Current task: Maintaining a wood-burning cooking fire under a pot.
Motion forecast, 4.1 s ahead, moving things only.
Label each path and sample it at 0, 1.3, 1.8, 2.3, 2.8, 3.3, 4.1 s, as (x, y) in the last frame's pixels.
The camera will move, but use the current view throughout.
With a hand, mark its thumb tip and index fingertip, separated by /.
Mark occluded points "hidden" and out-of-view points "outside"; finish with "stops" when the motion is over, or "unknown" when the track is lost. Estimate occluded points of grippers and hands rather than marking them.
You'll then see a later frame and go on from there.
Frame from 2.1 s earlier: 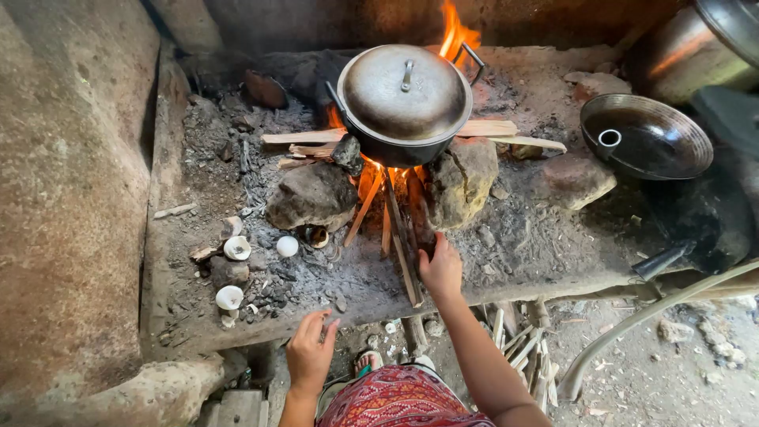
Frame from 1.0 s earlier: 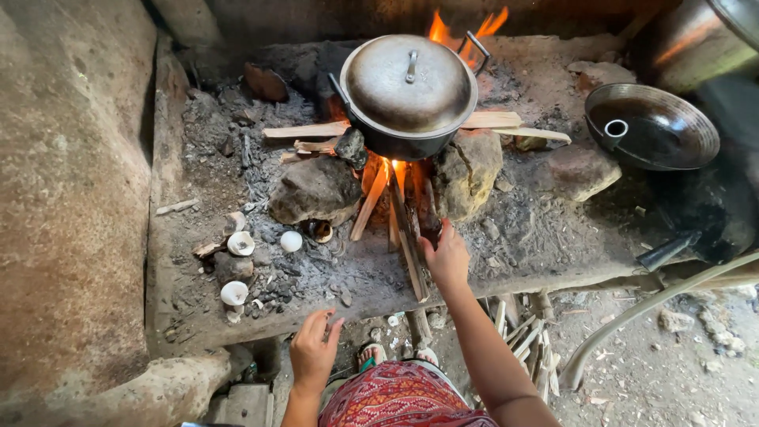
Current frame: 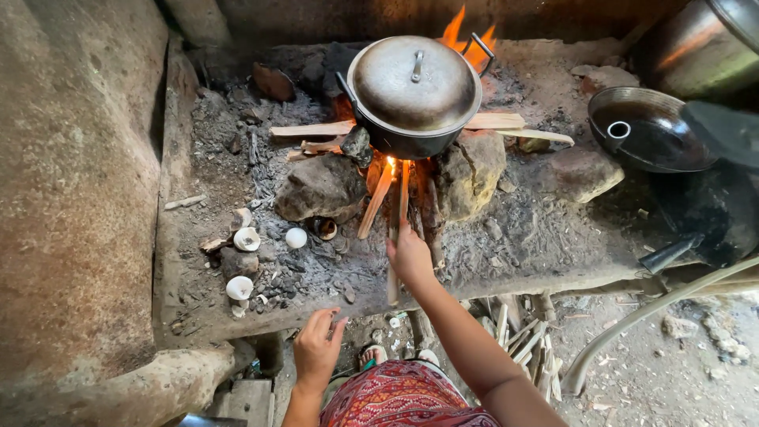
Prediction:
charred dark stick: (323, 146) (323, 146) (323, 146) (316, 141) (311, 134) (305, 125) (264, 196)
long grey-brown stick: (393, 243) (376, 237) stops
left hand: (343, 321)/(336, 313) (281, 194)/(272, 189) (303, 158)/(293, 149) (294, 157)/(291, 147) (292, 146)/(282, 135) (276, 140)/(265, 131) (226, 265)/(210, 278)
right hand: (388, 240)/(404, 221) (458, 260)/(463, 247) (479, 258)/(488, 247) (471, 258)/(479, 248) (476, 259)/(483, 248) (476, 263)/(483, 252) (486, 264)/(491, 253)

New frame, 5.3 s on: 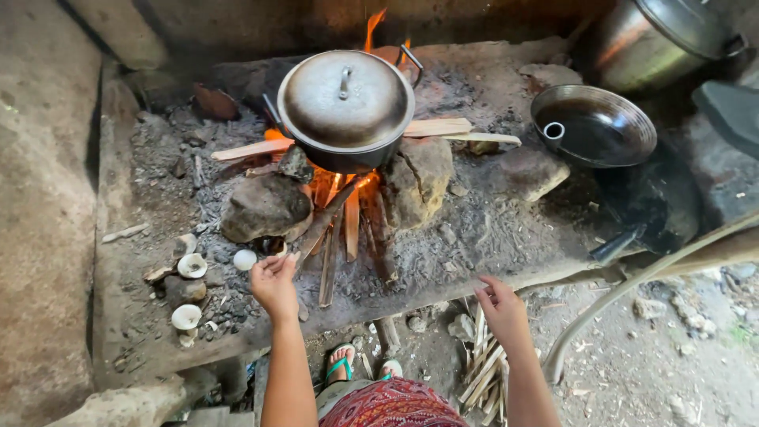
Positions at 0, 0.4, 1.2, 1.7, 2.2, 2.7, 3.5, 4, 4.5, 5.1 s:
pale flat wood slat: (251, 149) (251, 149) (251, 149) (251, 149) (251, 149) (251, 149) (292, 164) (266, 172) (285, 164) (264, 155)
left hand: (290, 256)/(276, 257) (293, 245)/(280, 248) (313, 272)/(303, 269) (315, 254)/(310, 244) (316, 251)/(315, 242) (276, 224)/(266, 222) (261, 169)/(263, 171) (225, 177)/(238, 169) (261, 164)/(271, 155) (250, 156)/(247, 132)
right hand: (478, 290)/(483, 276) (473, 293)/(478, 279) (444, 281)/(447, 268) (433, 286)/(436, 271) (429, 288)/(432, 274) (448, 292)/(452, 278) (484, 305)/(491, 292) (468, 291)/(475, 280) (470, 303)/(479, 291) (465, 310)/(475, 299)

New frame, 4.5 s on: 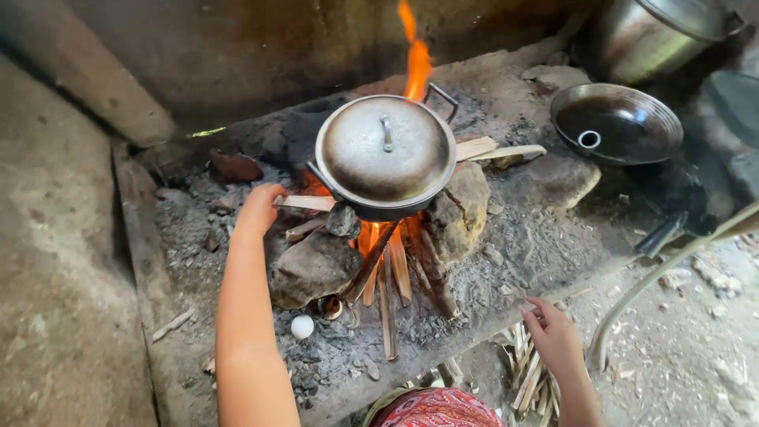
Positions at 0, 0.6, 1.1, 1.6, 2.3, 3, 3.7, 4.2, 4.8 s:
pale flat wood slat: (306, 203) (285, 212) stops
flat orange kindling strip: (400, 266) (400, 266) (400, 266) (399, 261) (381, 250) (378, 248) (379, 271) stops
narrow orange kindling stick: (370, 285) (370, 285) (370, 285) (370, 285) (370, 285) (370, 285) (348, 288) (338, 283) (342, 281)
left hand: (275, 205)/(284, 194) (266, 200)/(260, 177) (335, 303)/(329, 298) (407, 298)/(400, 298) (380, 277)/(379, 274) (383, 278)/(380, 279) (343, 300)/(336, 304) stops
right hand: (524, 311)/(528, 297) (520, 320)/(526, 306) (520, 299)/(519, 284) (537, 301)/(531, 286) (553, 309)/(547, 292) (552, 312)/(548, 296) (512, 313)/(509, 297) (496, 323)/(493, 307) (493, 327)/(490, 311)

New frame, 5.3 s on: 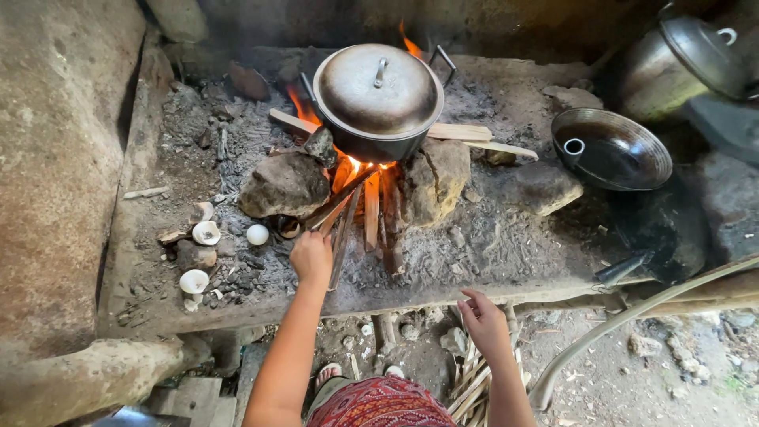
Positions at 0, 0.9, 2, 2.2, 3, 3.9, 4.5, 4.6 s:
left hand: (330, 237)/(319, 240) (333, 300)/(328, 279) (419, 348)/(403, 307) (421, 351)/(407, 306) (413, 346)/(407, 302) (409, 338)/(404, 300) stops
right hand: (460, 303)/(464, 290) (473, 315)/(475, 301) (427, 348)/(430, 306) (425, 355)/(423, 310) (418, 340)/(417, 308) (417, 334)/(414, 308) stops

